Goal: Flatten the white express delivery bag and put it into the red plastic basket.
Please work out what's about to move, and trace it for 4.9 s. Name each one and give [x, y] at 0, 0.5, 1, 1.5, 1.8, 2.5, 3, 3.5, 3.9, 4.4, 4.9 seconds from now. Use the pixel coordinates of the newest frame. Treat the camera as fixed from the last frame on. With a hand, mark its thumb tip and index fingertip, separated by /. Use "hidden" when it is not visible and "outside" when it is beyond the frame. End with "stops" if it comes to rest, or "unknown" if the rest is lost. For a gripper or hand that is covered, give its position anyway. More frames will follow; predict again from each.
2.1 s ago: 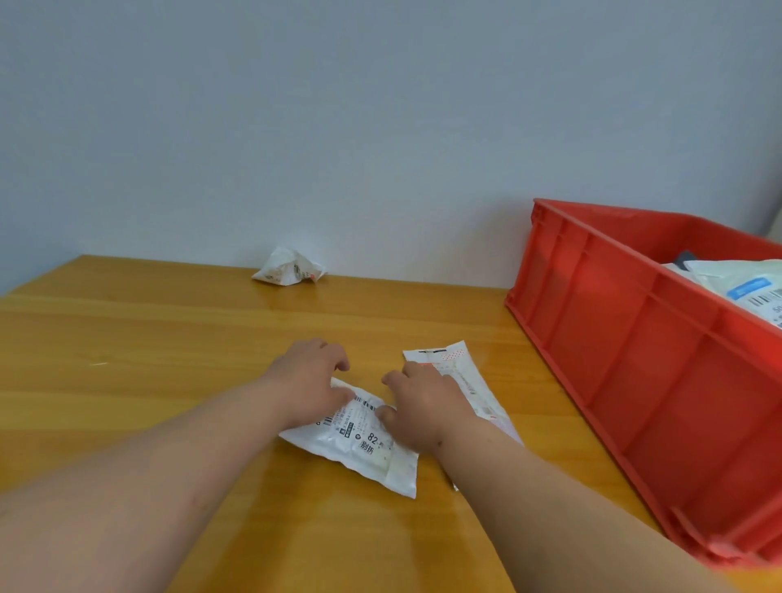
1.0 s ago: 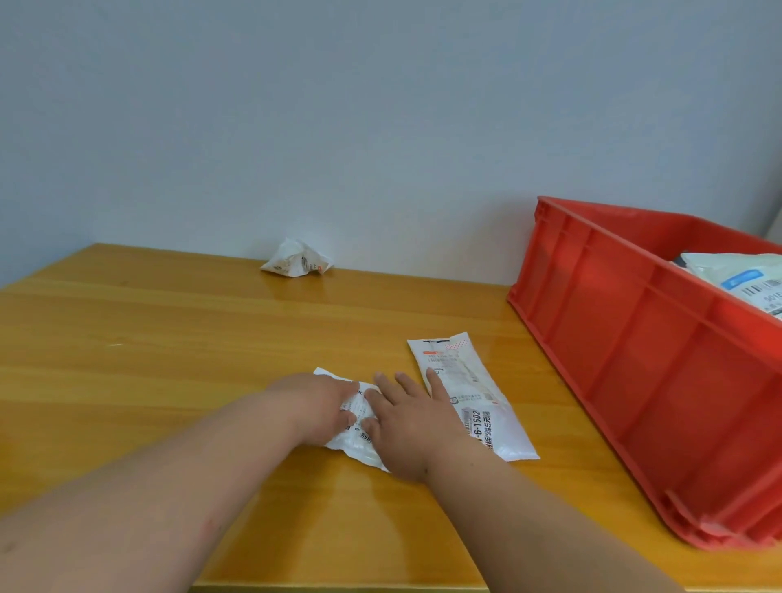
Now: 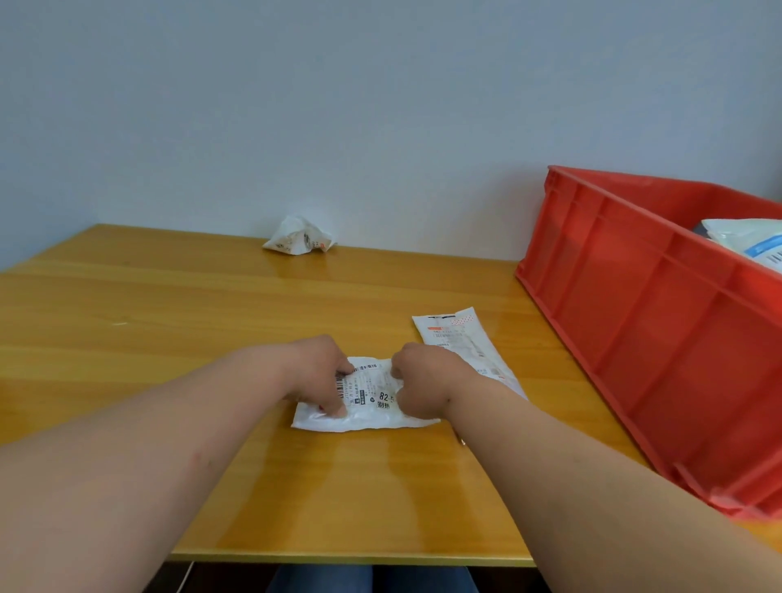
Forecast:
white delivery bag marked 82: [365, 395] [370, 391] [375, 399] [378, 405] [379, 405] [377, 405] [379, 404] [369, 382] [468, 335] [489, 357] [474, 267]
long white delivery bag marked 77-6: [473, 364] [473, 364] [473, 364] [473, 364] [473, 364] [473, 364] [473, 364] [473, 364] [473, 364] [508, 404] [483, 331]
left hand: [343, 411]/[351, 363] [355, 396]/[364, 359] [336, 364]/[354, 336] [366, 406]/[364, 343] [375, 415]/[365, 346] [352, 434]/[357, 344] [353, 443]/[355, 345] [362, 375]/[357, 325] [445, 337]/[423, 303] [479, 369]/[470, 356] [467, 272]/[457, 256]
right hand: [403, 384]/[397, 378] [366, 387]/[370, 364] [376, 391]/[390, 378] [367, 403]/[377, 347] [363, 407]/[375, 354] [378, 422]/[377, 347] [396, 440]/[381, 355] [384, 370]/[383, 332] [465, 317]/[484, 291] [496, 345]/[495, 323] [500, 289]/[512, 241]

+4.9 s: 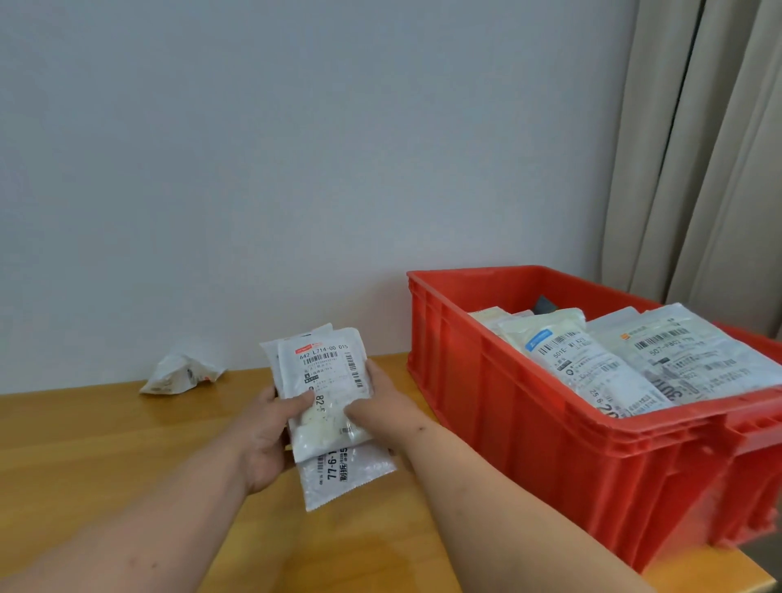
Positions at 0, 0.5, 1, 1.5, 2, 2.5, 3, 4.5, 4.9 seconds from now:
white delivery bag marked 82: [325, 394] [386, 246] [483, 222] [487, 315] stops
long white delivery bag marked 77-6: [340, 459] [402, 312] [491, 275] [487, 334] hidden hidden hidden hidden hidden
small white delivery bag: [181, 375] [181, 375] [181, 375] [181, 375] [181, 375] [181, 375] [183, 369] [255, 492] [273, 508]
left hand: [320, 399]/[315, 381] [369, 273]/[338, 247] [465, 253]/[456, 231] [450, 289]/[453, 287] [331, 340]/[333, 333] [193, 402]/[180, 383] [173, 395]/[173, 373] [174, 496]/[184, 487] [215, 544]/[222, 537]
right hand: [355, 408]/[366, 356] [429, 266]/[411, 216] [515, 236]/[499, 203] [507, 313]/[499, 305] [392, 302]/[385, 304] [253, 398]/[247, 391] [240, 413]/[234, 407] [308, 443]/[311, 454] [306, 439]/[296, 415]

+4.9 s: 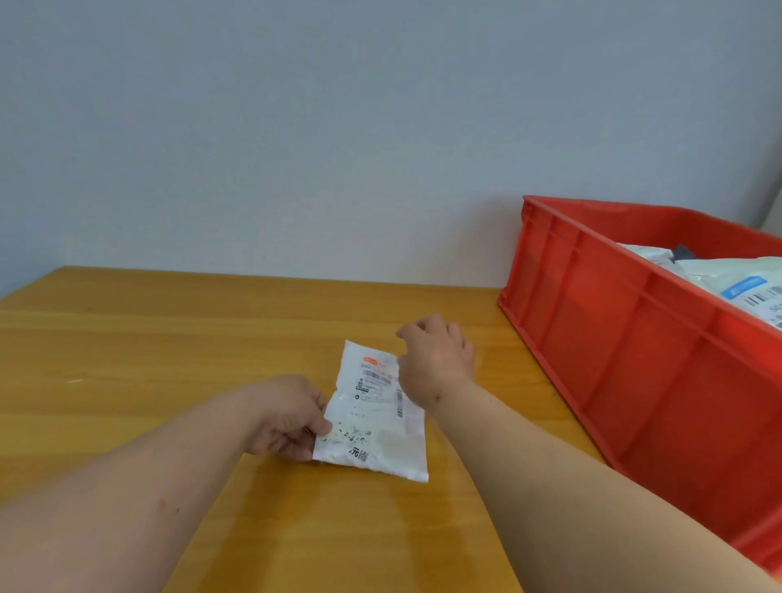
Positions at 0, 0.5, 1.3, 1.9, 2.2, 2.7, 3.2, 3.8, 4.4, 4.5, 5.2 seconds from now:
small white delivery bag: [373, 413] [374, 416] [373, 420] [378, 428] [378, 429] [382, 432] [383, 432] [382, 431] [389, 428] [389, 431] [394, 315]
left hand: [323, 434]/[329, 429] [360, 413]/[361, 366] [372, 458]/[358, 375] [376, 402]/[365, 369] [372, 402]/[363, 369] [382, 425]/[371, 389] [378, 429]/[372, 390] [385, 447]/[375, 397] [377, 442]/[346, 406] [367, 437]/[351, 411] [358, 297]/[363, 293]
right hand: [411, 355]/[399, 330] [382, 398]/[391, 370] [377, 412]/[388, 375] [383, 402]/[386, 372] [383, 403]/[386, 373] [390, 428]/[394, 391] [390, 432]/[394, 393] [396, 432]/[398, 394] [408, 434]/[431, 422] [415, 435]/[429, 426] [469, 331]/[442, 278]

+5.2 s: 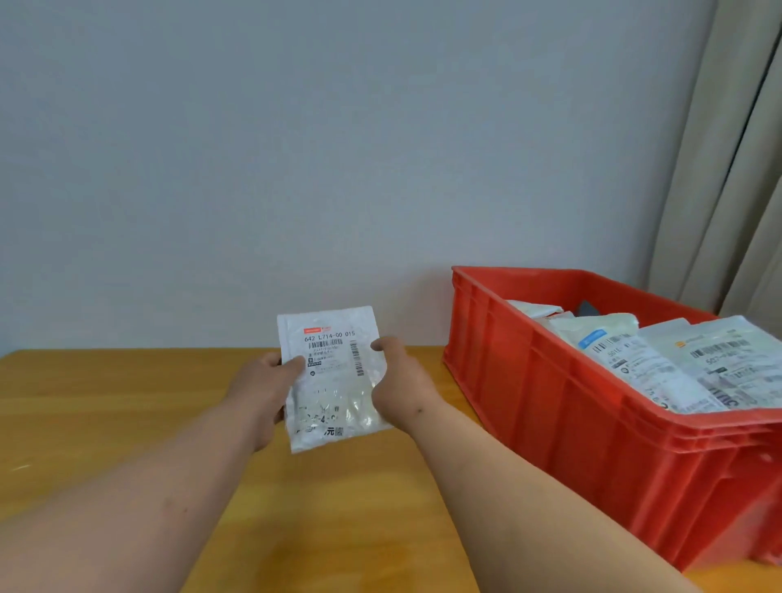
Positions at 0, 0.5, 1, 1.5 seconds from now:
small white delivery bag: [334, 377] [450, 252] [535, 256] [523, 301]
left hand: [301, 363]/[307, 359] [427, 274]/[422, 249] [523, 280]/[530, 267] [491, 280]/[500, 276]
right hand: [395, 386]/[373, 342] [501, 261]/[486, 257] [575, 257]/[579, 257] [552, 293]/[548, 302]

